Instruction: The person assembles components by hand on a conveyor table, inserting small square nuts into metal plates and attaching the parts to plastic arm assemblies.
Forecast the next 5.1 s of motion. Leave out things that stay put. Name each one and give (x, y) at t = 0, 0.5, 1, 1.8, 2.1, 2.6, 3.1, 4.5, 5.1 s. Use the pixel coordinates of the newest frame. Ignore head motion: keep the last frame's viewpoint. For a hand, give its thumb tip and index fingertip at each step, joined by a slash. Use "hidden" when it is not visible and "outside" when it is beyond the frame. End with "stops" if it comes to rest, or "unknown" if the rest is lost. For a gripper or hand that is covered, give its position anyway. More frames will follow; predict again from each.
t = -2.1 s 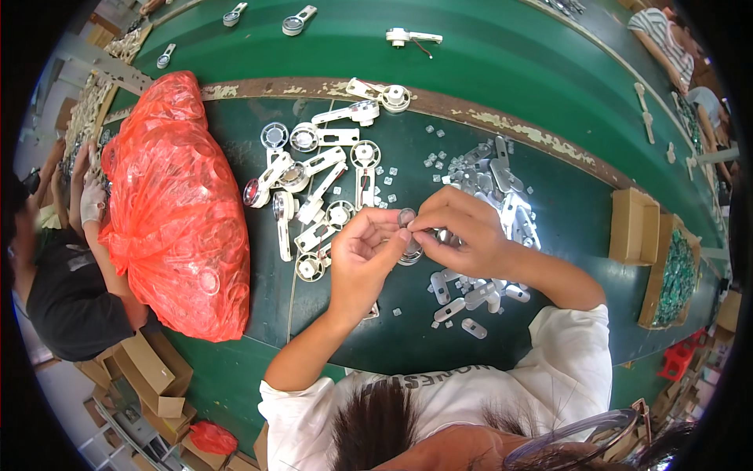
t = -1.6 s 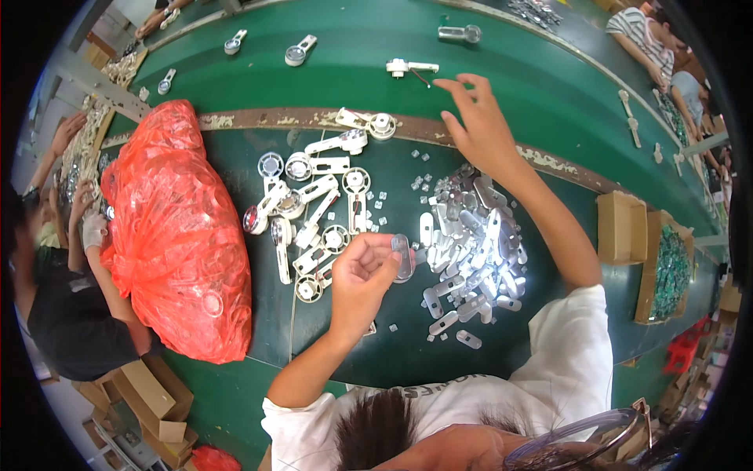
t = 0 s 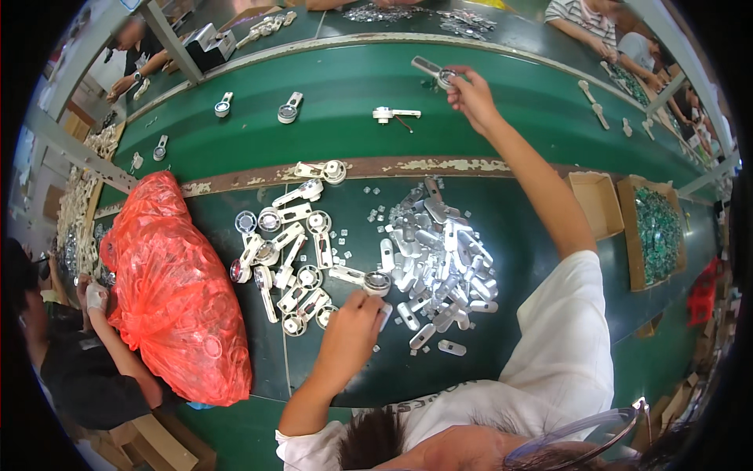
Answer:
white plastic arm assembly with wired circuit board: (434, 73) (410, 216) (404, 289) (411, 275) (412, 273) (394, 259) (392, 255) (408, 263) (400, 260)
left hand: (382, 314)/(381, 307) (386, 293)/(372, 268) (388, 294)/(395, 295) (394, 292)/(399, 291) (394, 291)/(394, 289) (392, 291)/(388, 277) (403, 298)/(394, 278) (402, 297)/(401, 271) (386, 290)/(391, 271)
right hand: (450, 78)/(446, 72) (442, 213)/(429, 198) (405, 301)/(402, 268) (407, 283)/(406, 246) (407, 286)/(407, 238) (409, 281)/(409, 275) (410, 284)/(409, 276) (406, 266)/(393, 223) (401, 266)/(389, 228)

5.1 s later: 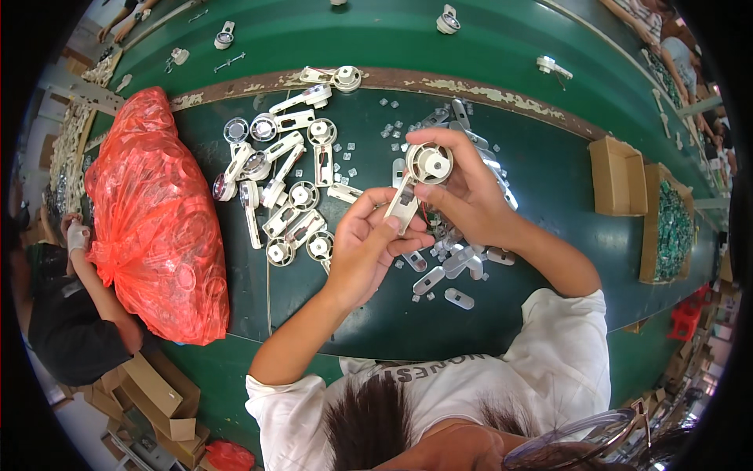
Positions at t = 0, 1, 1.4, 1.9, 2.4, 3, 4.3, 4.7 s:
white plastic arm assembly with wired circuit board: (419, 180) (416, 173) (412, 168) (410, 166) (412, 165) (397, 165) (389, 177) (399, 182)
right hand: (418, 190)/(408, 141) (421, 201)/(418, 195) (421, 200)/(428, 192) (425, 193)/(424, 184) (420, 193)/(427, 186) (441, 206)/(447, 205) (421, 197)/(416, 186) (415, 205)/(414, 196)

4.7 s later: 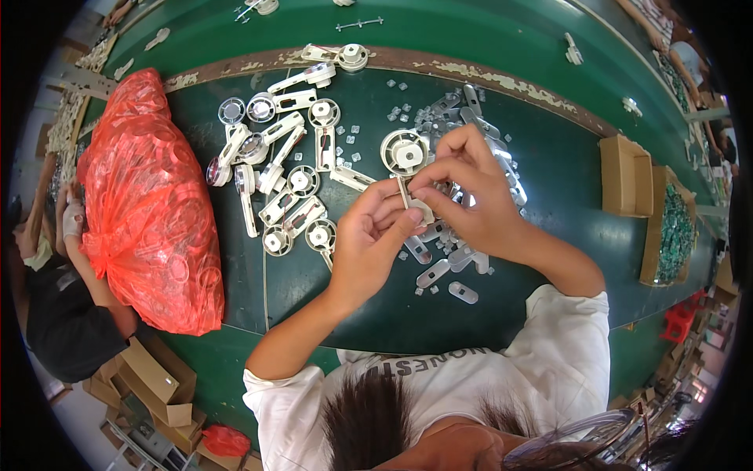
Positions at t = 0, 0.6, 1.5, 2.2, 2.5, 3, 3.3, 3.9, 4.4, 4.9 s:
white plastic arm assembly with wired circuit board: (407, 170) (409, 167) (404, 180) (427, 191) (426, 195) (439, 192) (443, 195) (447, 199) (439, 63) outside
left hand: (414, 213)/(414, 183) (414, 211)/(415, 179) (406, 213)/(408, 193) (415, 215)/(408, 188) (413, 212)/(410, 191) (425, 227)/(435, 203) (429, 234)/(438, 219) (431, 237)/(440, 211) (410, 219)/(382, 169) (394, 222)/(399, 200)
right hand: (423, 195)/(423, 185) (425, 195)/(423, 185) (415, 192)/(412, 131) (421, 199)/(417, 149) (418, 209)/(414, 158) (434, 194)/(421, 147) (446, 199)/(430, 154) (440, 200)/(430, 157) (439, 50)/(438, 36) (412, 11)/outside

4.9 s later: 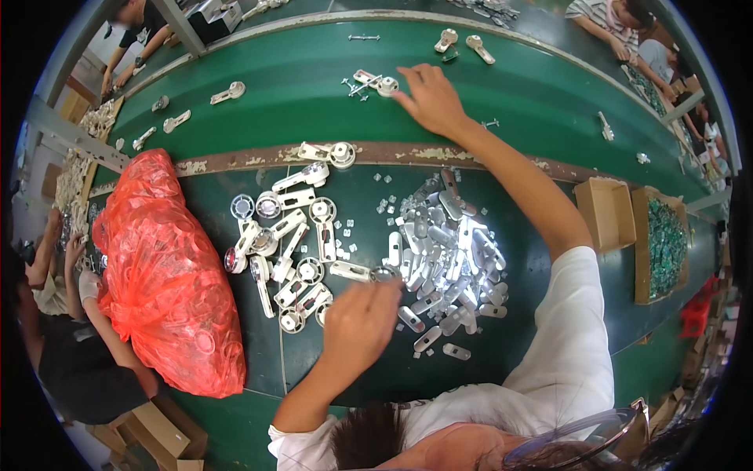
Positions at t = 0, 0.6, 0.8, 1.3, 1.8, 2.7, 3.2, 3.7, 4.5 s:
oblong metal plate: hidden (388, 315) (388, 315) (388, 315) (400, 313) (421, 310) (419, 322) (419, 315) (363, 293)
white plastic arm assembly: (376, 82) (502, 174) (528, 225) (526, 219) stops
white plastic arm assembly with chrome head: (362, 273) (374, 272) (370, 271) (346, 275) stops
left hand: (393, 298)/(396, 280) (384, 289)/(376, 265) (375, 287)/(364, 268) (378, 294)/(377, 287) (382, 325)/(375, 318) (416, 318)/(420, 305) (412, 318)/(414, 318) (414, 311)/(417, 310) (361, 292)/(359, 295)
right hand: (398, 93)/(404, 69) (511, 189)/(525, 167) (541, 233)/(551, 209) (459, 254)/(458, 249) (441, 301)/(437, 292) (430, 313)/(432, 303) (427, 335)/(427, 325) (525, 275)/(528, 259) (428, 301)/(428, 295)

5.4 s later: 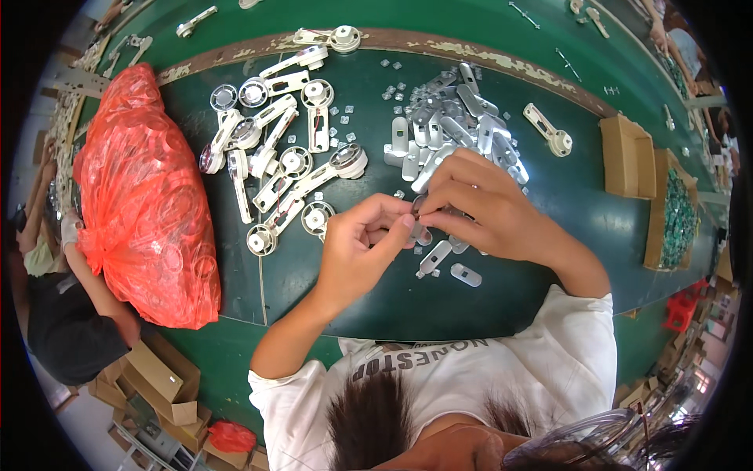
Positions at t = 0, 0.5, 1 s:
right hand: (434, 220)/(436, 209) (501, 146)/(501, 136) (550, 158)/(558, 137)

